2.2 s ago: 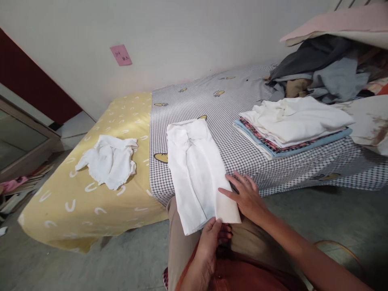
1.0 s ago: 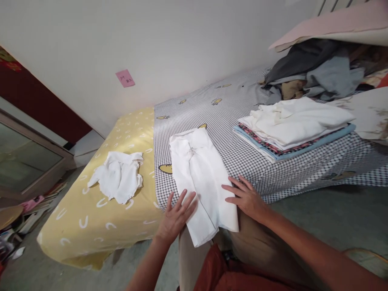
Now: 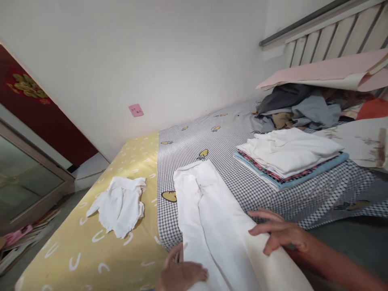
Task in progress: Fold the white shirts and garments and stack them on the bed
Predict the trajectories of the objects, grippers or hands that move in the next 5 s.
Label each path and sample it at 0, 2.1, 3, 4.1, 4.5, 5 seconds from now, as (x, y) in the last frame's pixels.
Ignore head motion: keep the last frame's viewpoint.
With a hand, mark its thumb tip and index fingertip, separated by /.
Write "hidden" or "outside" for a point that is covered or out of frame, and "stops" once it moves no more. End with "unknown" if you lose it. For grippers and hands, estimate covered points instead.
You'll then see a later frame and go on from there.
white folded shirt: (219, 228) (202, 189) (199, 189) (204, 190) (202, 189) (197, 187)
right hand: (268, 250)/(266, 256) (192, 192)/(190, 184) (191, 192)/(189, 184) (191, 192)/(189, 184) (190, 191)/(188, 183) (194, 190)/(189, 181)

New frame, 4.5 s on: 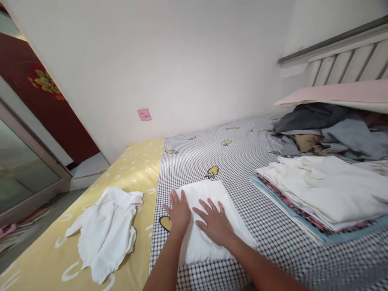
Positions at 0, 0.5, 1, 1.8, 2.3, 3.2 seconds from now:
left hand: (185, 202)/(183, 191) (202, 216)/(196, 204) (206, 218)/(199, 205) (205, 219)/(200, 206) (205, 220)/(199, 207) (157, 244)/(154, 229)
right hand: (196, 221)/(193, 208) (201, 221)/(196, 207) (248, 245)/(238, 226) (209, 201)/(206, 191) (231, 225)/(223, 212) (213, 269)/(198, 236)

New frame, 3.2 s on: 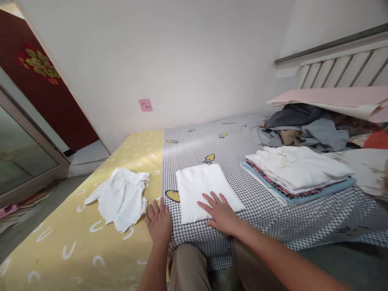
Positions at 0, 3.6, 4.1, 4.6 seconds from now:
white folded shirt: (205, 192) (294, 157) (249, 156) (249, 156)
right hand: (208, 223)/(198, 203) (288, 165)/(286, 156) (332, 177)/(317, 177) (280, 189)/(271, 188)

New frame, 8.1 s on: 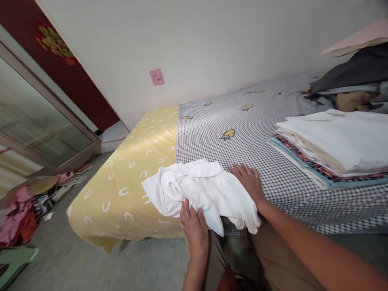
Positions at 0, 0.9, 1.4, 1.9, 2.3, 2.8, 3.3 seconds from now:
white blouse with ties: (200, 192) (198, 195) (208, 210) (204, 214) (203, 208) (203, 208) (207, 213)
left hand: (198, 210)/(196, 204) (182, 216)/(180, 210) (161, 239)/(166, 239) (168, 242)/(162, 231) (200, 232)/(203, 223) (204, 227)/(207, 224) (204, 235)/(210, 224)
right hand: (235, 178)/(228, 167) (232, 181)/(226, 178) (291, 192)/(289, 188) (307, 206)/(300, 201) (273, 217)/(264, 205) (230, 222)/(224, 223) (243, 252)/(233, 251)

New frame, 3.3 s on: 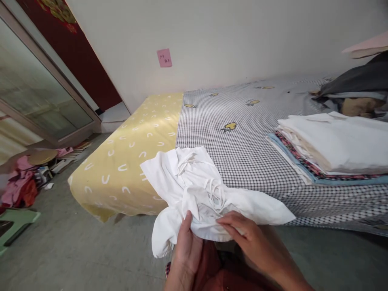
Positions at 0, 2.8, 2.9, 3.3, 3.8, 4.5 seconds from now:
white blouse with ties: (197, 193) (193, 178) (188, 149) (211, 148) (214, 198) (216, 186)
left hand: (192, 210)/(198, 203) (130, 165)/(129, 173) (103, 130)/(104, 138) (123, 158)/(130, 155) (145, 248)/(160, 239) (206, 211)/(217, 207)

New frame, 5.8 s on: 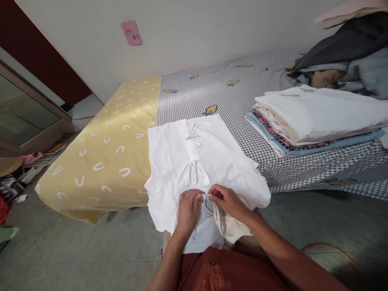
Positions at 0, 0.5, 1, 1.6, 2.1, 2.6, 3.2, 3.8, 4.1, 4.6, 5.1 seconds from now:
left hand: (199, 193)/(203, 202) (192, 190)/(196, 201) (191, 190)/(195, 196) (203, 199)/(199, 197) (195, 195)/(196, 199) (146, 196)/(147, 201) (91, 214)/(85, 227) (186, 217)/(190, 216) (183, 205)/(185, 198) (201, 202)/(204, 203) (201, 208)/(206, 209)
right hand: (210, 197)/(210, 197) (213, 194)/(214, 196) (226, 178)/(222, 179) (247, 170)/(244, 167) (253, 171)/(255, 181) (269, 171)/(263, 178) (270, 166)/(264, 181) (223, 151)/(220, 137) (243, 151)/(240, 142) (244, 139)/(241, 135) (207, 191)/(208, 194)

